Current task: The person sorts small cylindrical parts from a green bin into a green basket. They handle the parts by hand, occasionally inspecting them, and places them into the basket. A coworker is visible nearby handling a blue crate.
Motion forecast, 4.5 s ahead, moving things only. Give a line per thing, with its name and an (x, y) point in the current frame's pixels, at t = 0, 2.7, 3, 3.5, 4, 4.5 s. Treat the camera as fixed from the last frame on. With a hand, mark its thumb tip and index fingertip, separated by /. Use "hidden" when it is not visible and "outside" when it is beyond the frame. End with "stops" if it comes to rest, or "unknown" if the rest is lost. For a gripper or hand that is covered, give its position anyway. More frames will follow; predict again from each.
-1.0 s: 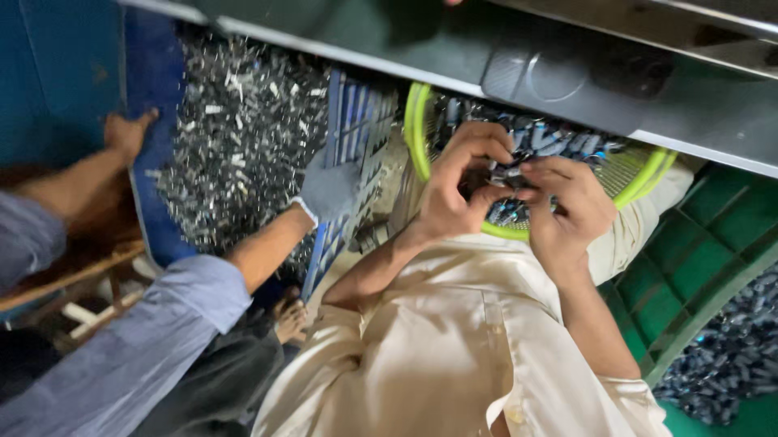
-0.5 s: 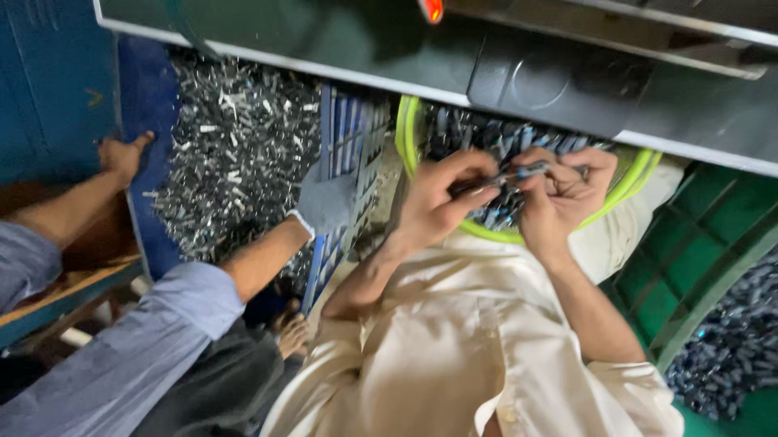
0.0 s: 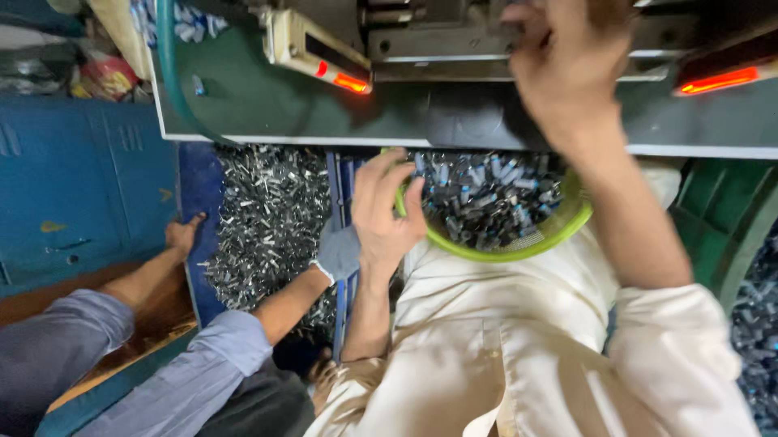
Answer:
left hand: (415, 178)/(407, 167) outside outside outside (754, 181)/outside outside
right hand: (550, 31)/(529, 11) (673, 133)/(690, 129) (739, 76)/(753, 81) (756, 61)/(770, 64) (475, 337)/(428, 350) (568, 344)/(586, 308)

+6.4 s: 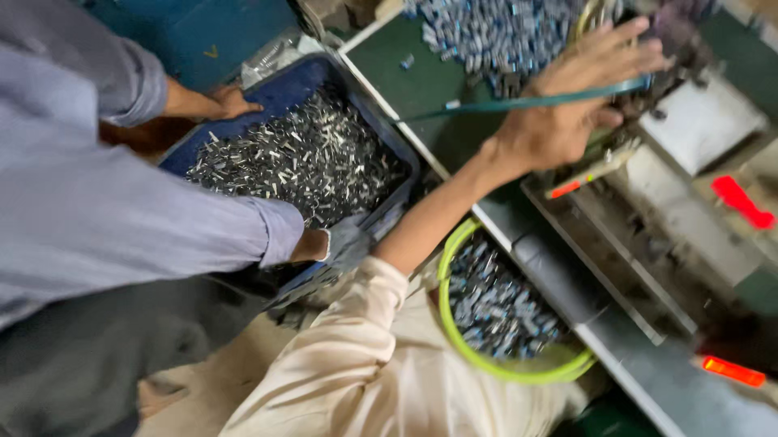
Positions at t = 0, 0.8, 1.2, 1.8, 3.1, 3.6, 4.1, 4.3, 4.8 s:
left hand: (613, 112)/(647, 66) (550, 238)/(559, 235) (567, 209)/(598, 215) (580, 198)/(582, 195) (585, 207)/(595, 199) (619, 241)/(638, 238) (603, 251)/(614, 239) (602, 250)/(615, 237) (616, 269)/(633, 271)

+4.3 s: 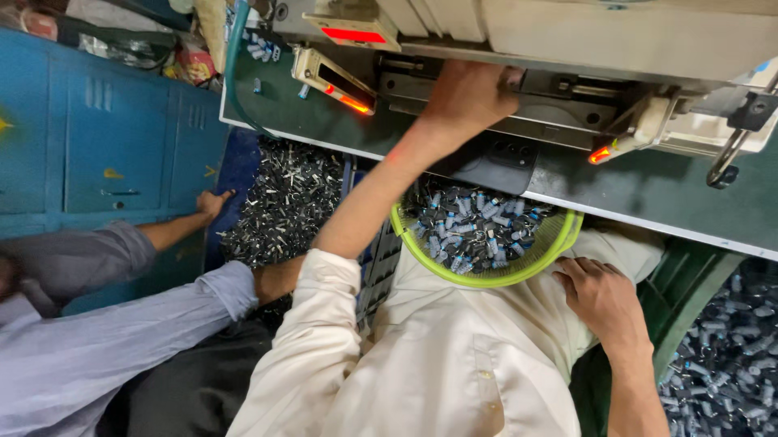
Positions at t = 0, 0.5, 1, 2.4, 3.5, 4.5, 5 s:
left hand: (506, 96)/(506, 74) (501, 111)/(512, 100) (475, 252)/(494, 250) unknown
right hand: (561, 275)/(564, 265) (557, 276)/(561, 268) (516, 262)/(516, 260) (465, 251)/(468, 232) (483, 257)/(511, 257) (552, 170)/(552, 169) (490, 210)/(485, 199)

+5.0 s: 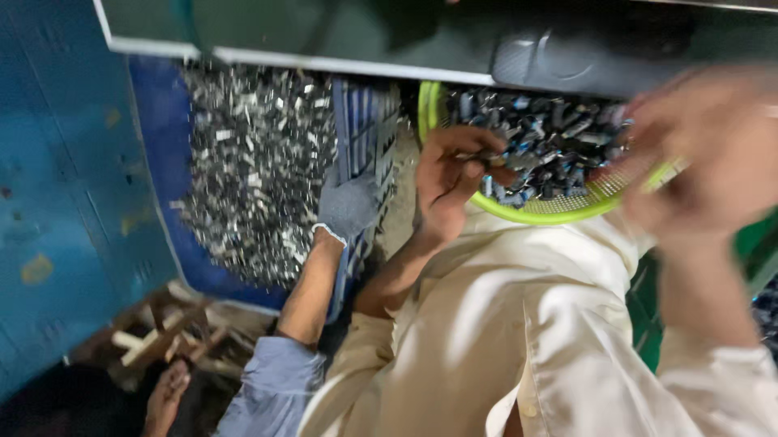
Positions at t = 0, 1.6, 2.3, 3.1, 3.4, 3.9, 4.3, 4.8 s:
small grey-blue cylindrical part: hidden hidden (534, 181) (680, 84) outside hidden hidden hidden
small grey-blue cylindrical part: hidden hidden hidden hidden hidden hidden (560, 150) (630, 112)
left hand: (479, 166)/(475, 148) (488, 176)/(473, 154) (538, 196)/(533, 167) (524, 195)/(525, 185) (514, 166)/(514, 182) (500, 187)/(494, 199) (537, 163)/(530, 149) (501, 168)/(500, 162)
right hand: (624, 126)/(632, 113) (666, 92)/(737, 50) (547, 181)/(549, 175) (673, 72)/(731, 77) outside (529, 150)/(525, 134) (561, 151)/(571, 139) (620, 115)/(667, 110)

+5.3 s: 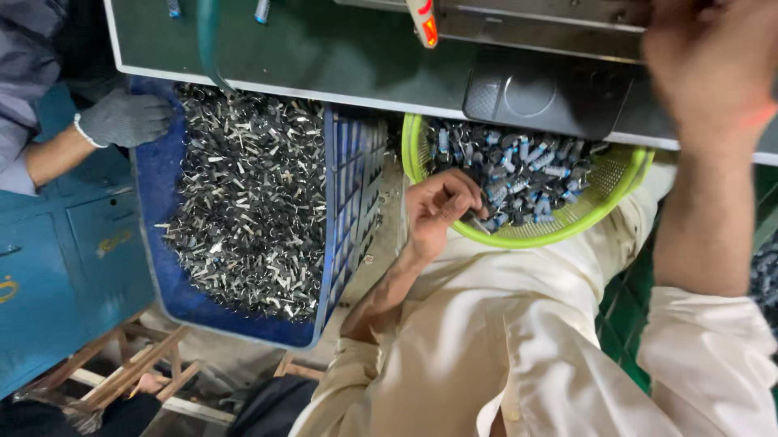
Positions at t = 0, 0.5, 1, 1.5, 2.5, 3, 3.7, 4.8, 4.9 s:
black smartphone: (547, 93) (547, 93) (547, 93) (547, 93) (547, 93) (547, 93) (547, 93) (582, 211) (606, 224)
small grey-blue cylindrical part: hidden (492, 195) (512, 190) hidden hidden hidden hidden hidden hidden
small grey-blue cylindrical part: hidden hidden hidden hidden (485, 205) (510, 197) hidden hidden hidden
small grey-blue cylindrical part: hidden hidden hidden hidden hidden hidden hidden (513, 249) (530, 261)
left hand: (466, 199)/(470, 205) (485, 206)/(482, 179) (476, 212)/(487, 208) (451, 266)/(449, 269) (481, 218)/(468, 207) (491, 207)/(488, 208) (501, 172)/(497, 129) (544, 231)/(520, 241) (562, 240)/(539, 251)
right hand: (673, 10)/(651, 15) (520, 197)/(517, 201) (514, 188)/(539, 181) unknown

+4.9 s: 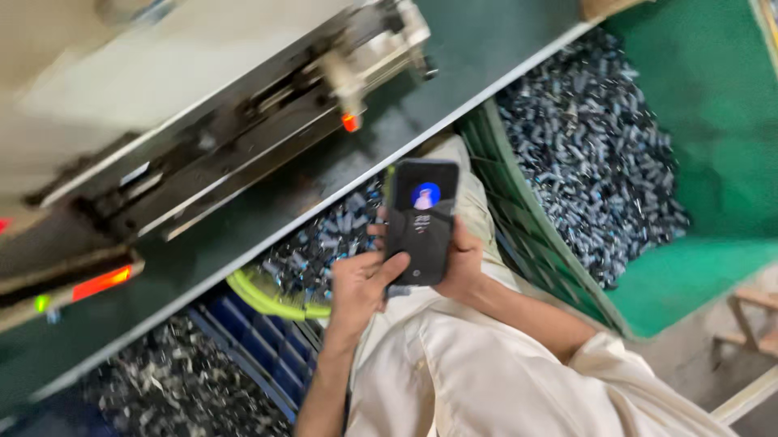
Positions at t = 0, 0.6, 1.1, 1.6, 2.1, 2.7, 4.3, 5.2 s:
black smartphone: (421, 222) (488, 123) (555, 69) (562, 42) (566, 40) (575, 42) (558, 21) hidden
small grey-blue cylindrical part: (397, 291) (383, 286) hidden hidden hidden hidden hidden hidden
left hand: (401, 260)/(399, 278) (369, 265)/(375, 252) (352, 276)/(359, 267) (338, 279)/(347, 271) (340, 278)/(349, 270) (340, 276)/(348, 268) (346, 262)/(355, 256) (345, 259)/(355, 253)
right hand: (457, 216)/(401, 211) (542, 117)/(490, 93) (512, 126)/(572, 47) (521, 103)/(588, 25) (556, 75)/(578, 25) (592, 45)/(608, 21) (539, 65)/(559, 14) unknown

